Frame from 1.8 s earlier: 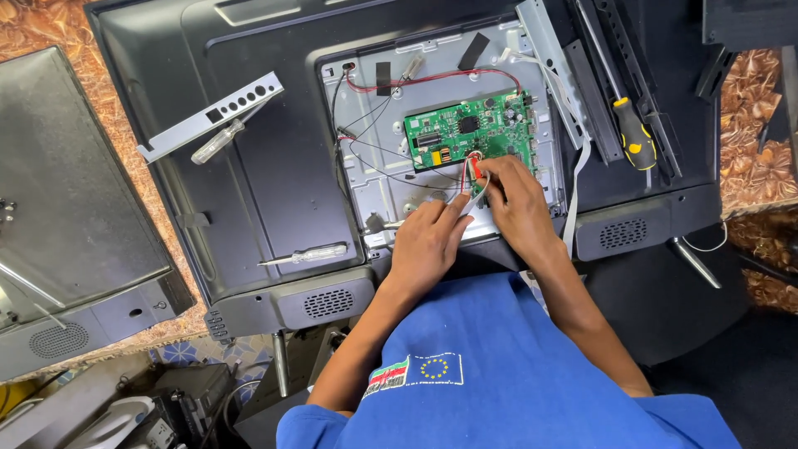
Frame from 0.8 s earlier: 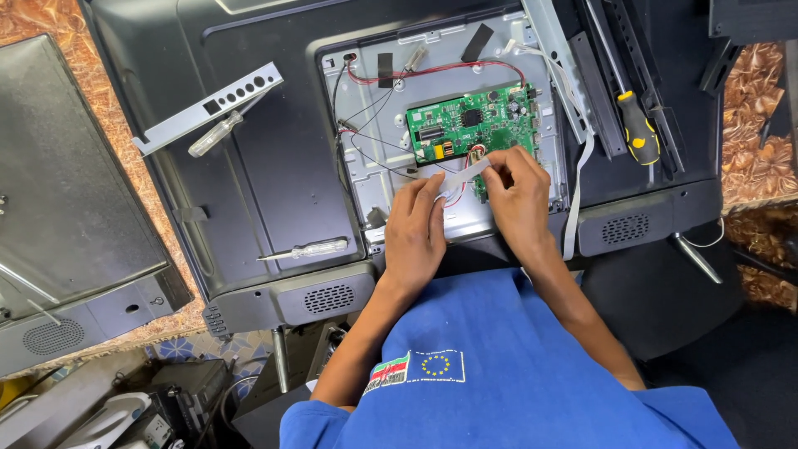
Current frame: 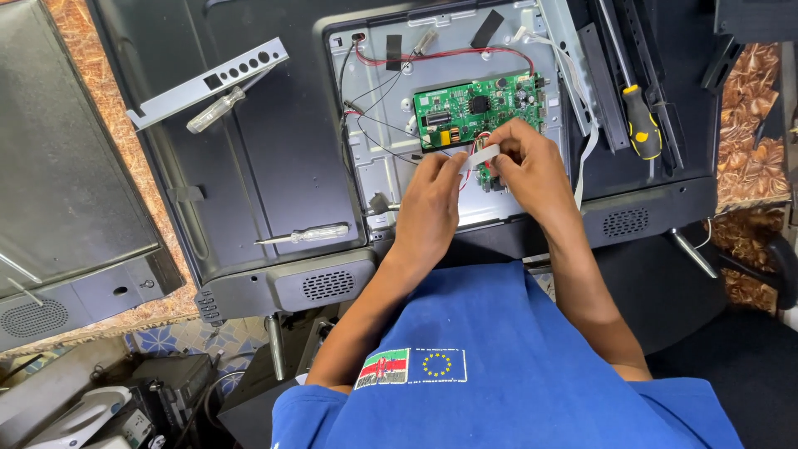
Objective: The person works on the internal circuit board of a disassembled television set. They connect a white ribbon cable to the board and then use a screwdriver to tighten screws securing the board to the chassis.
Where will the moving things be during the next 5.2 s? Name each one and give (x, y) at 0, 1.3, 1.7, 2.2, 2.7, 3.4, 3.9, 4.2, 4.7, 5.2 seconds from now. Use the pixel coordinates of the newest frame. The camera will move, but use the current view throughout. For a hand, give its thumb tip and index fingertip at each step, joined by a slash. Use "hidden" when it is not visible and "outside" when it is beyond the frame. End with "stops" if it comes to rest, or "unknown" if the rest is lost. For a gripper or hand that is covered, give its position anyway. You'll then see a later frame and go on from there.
white flat ribbon cable: (479, 157) (473, 157) (475, 160) (475, 158) (470, 145) (461, 132) (460, 150) (460, 153) (459, 143) (457, 140)
left hand: (454, 176)/(465, 153) (463, 174)/(456, 152) (477, 177)/(465, 158) (476, 175)/(467, 159) (471, 178)/(471, 170) (462, 177)/(466, 167) (463, 181)/(470, 171) (466, 182)/(469, 172) (466, 184)/(465, 172) (459, 184)/(458, 170)
right hand: (496, 159)/(486, 149) (496, 152)/(489, 137) (499, 156)/(488, 139) (500, 154)/(489, 138) (499, 151)/(489, 133) (491, 149)/(484, 133) (490, 157)/(480, 135) (488, 156)/(479, 140) (485, 154)/(478, 142) (485, 148)/(482, 145)

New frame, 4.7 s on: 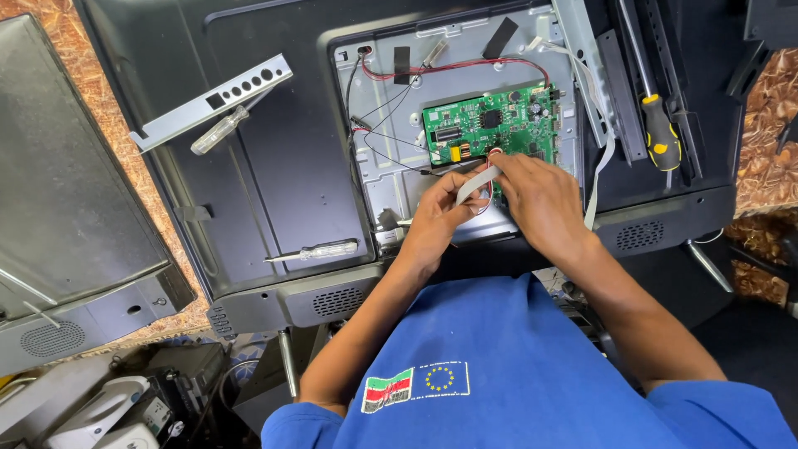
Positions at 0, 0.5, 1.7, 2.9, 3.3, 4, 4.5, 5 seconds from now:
white flat ribbon cable: (475, 182) (472, 177) (482, 213) (564, 216) (564, 216) hidden hidden hidden
black-sleeved wire with connector: (354, 171) (354, 171) (354, 171) (370, 167) (545, 158) (537, 173) (527, 179) (528, 168)
left hand: (479, 208)/(477, 196) (472, 205)/(471, 191) (442, 201)/(440, 198) (365, 168)/(367, 155) (538, 187)/(562, 179) (529, 174)/(552, 179) (532, 177)/(551, 173) (532, 179)/(536, 171)
right hand: (499, 177)/(491, 164) (498, 171)/(496, 168) (504, 256)/(457, 199) (620, 191)/(618, 179) (630, 191)/(630, 181) (562, 188)/(562, 174) (551, 184)/(545, 182) (550, 175)/(540, 178)

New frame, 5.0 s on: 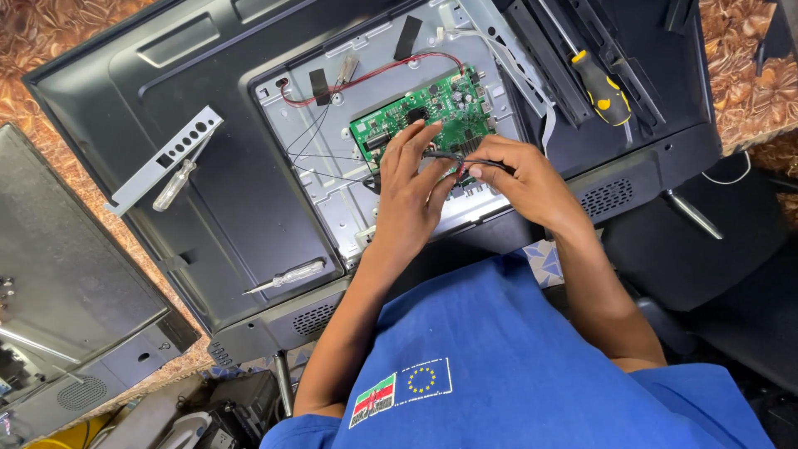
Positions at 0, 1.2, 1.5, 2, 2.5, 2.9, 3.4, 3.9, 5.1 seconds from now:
black-sleeved wire with connector: (461, 160) (450, 152) (427, 160) (450, 149) (438, 148) (444, 149) (451, 155) (451, 155) (454, 180)
left hand: (454, 173)/(453, 165) (458, 180)/(453, 152) (454, 168)/(439, 158) (450, 151)/(435, 147) (440, 152)/(440, 142) (444, 153)/(444, 144) (452, 161)/(450, 149) (443, 159)/(451, 148) (437, 185)/(442, 181)
right hand: (470, 165)/(462, 170) (457, 152)/(463, 143) (483, 118)/(497, 97) (498, 169)/(493, 168) (508, 149)/(487, 138) (481, 156)/(476, 151) (459, 154)/(453, 146) (462, 152)/(462, 148) (465, 174)/(465, 178)

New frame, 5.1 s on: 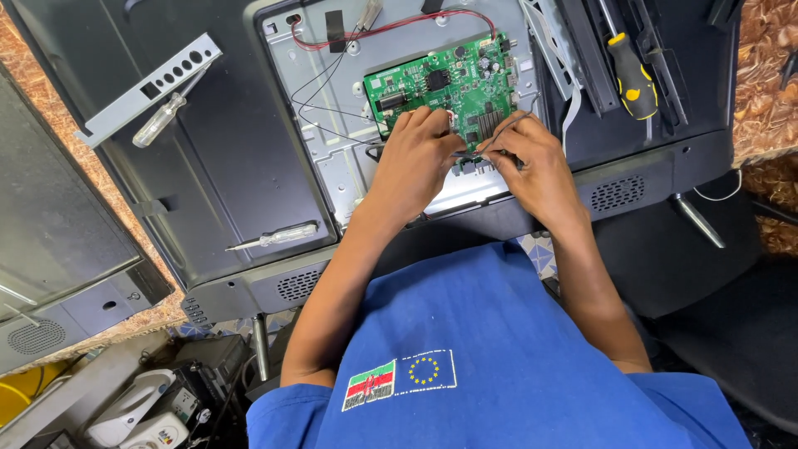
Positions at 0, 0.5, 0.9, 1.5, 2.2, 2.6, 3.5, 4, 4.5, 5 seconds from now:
left hand: (451, 158)/(458, 154) (455, 158)/(459, 152) (461, 161)/(460, 153) (462, 156)/(460, 152) (459, 151)/(457, 144) (457, 161)/(456, 142) (457, 160)/(456, 144) (455, 155)/(456, 139) (454, 152)/(463, 137) (472, 174)/(468, 145)
right hand: (486, 150)/(485, 153) (484, 152)/(482, 153) (487, 151)/(485, 153) (490, 146)/(491, 139) (495, 144)/(495, 141) (497, 145)/(494, 142) (492, 146)/(491, 156) (490, 145)/(491, 158) (491, 137)/(489, 134) (511, 158)/(490, 141)

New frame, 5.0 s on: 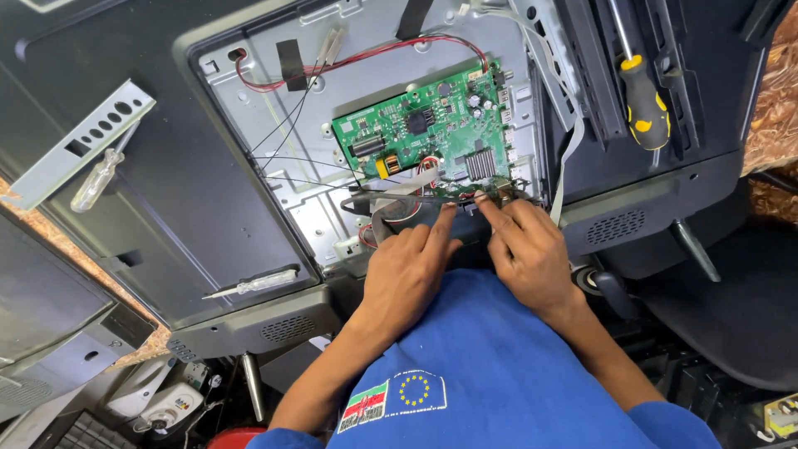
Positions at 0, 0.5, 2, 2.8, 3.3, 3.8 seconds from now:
black-sleeved wire with connector: (459, 200) (456, 199) (350, 203) stops
black and yellow screwdriver: (637, 84) (637, 84) (742, 331) (671, 304) (598, 295) (617, 295)
left hand: (457, 239)/(452, 206) (457, 238)/(454, 205) (507, 204)/(507, 208) (500, 205)/(496, 211) (518, 217)/(516, 209) (522, 223)/(542, 209)
right hand: (501, 218)/(477, 200) (493, 225)/(473, 207) outside (734, 390)/(791, 378) (604, 379)/(646, 353) (694, 401)/(635, 397)

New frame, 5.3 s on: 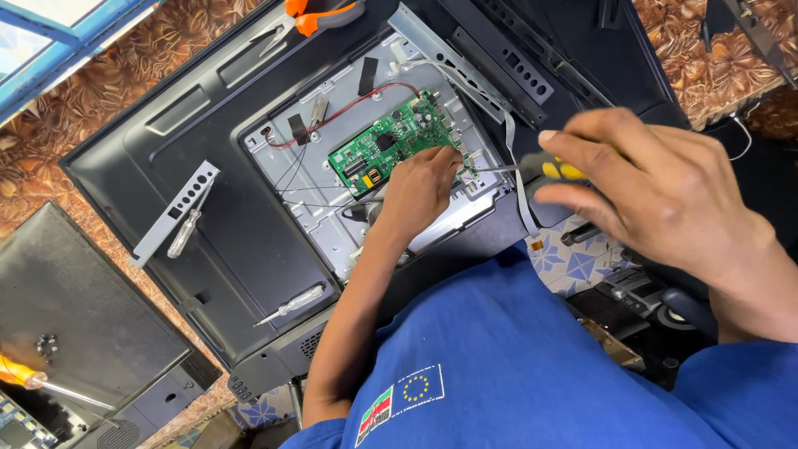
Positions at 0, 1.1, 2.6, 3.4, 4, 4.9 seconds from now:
black and yellow screwdriver: (542, 167) (556, 164) (568, 160) (560, 170) (549, 175) (559, 167)
right hand: (536, 191)/(550, 137) (573, 164)/(568, 128) (595, 162)/(603, 145) (589, 179)/(583, 171) (551, 202)/(561, 168) (584, 173)/(583, 166)

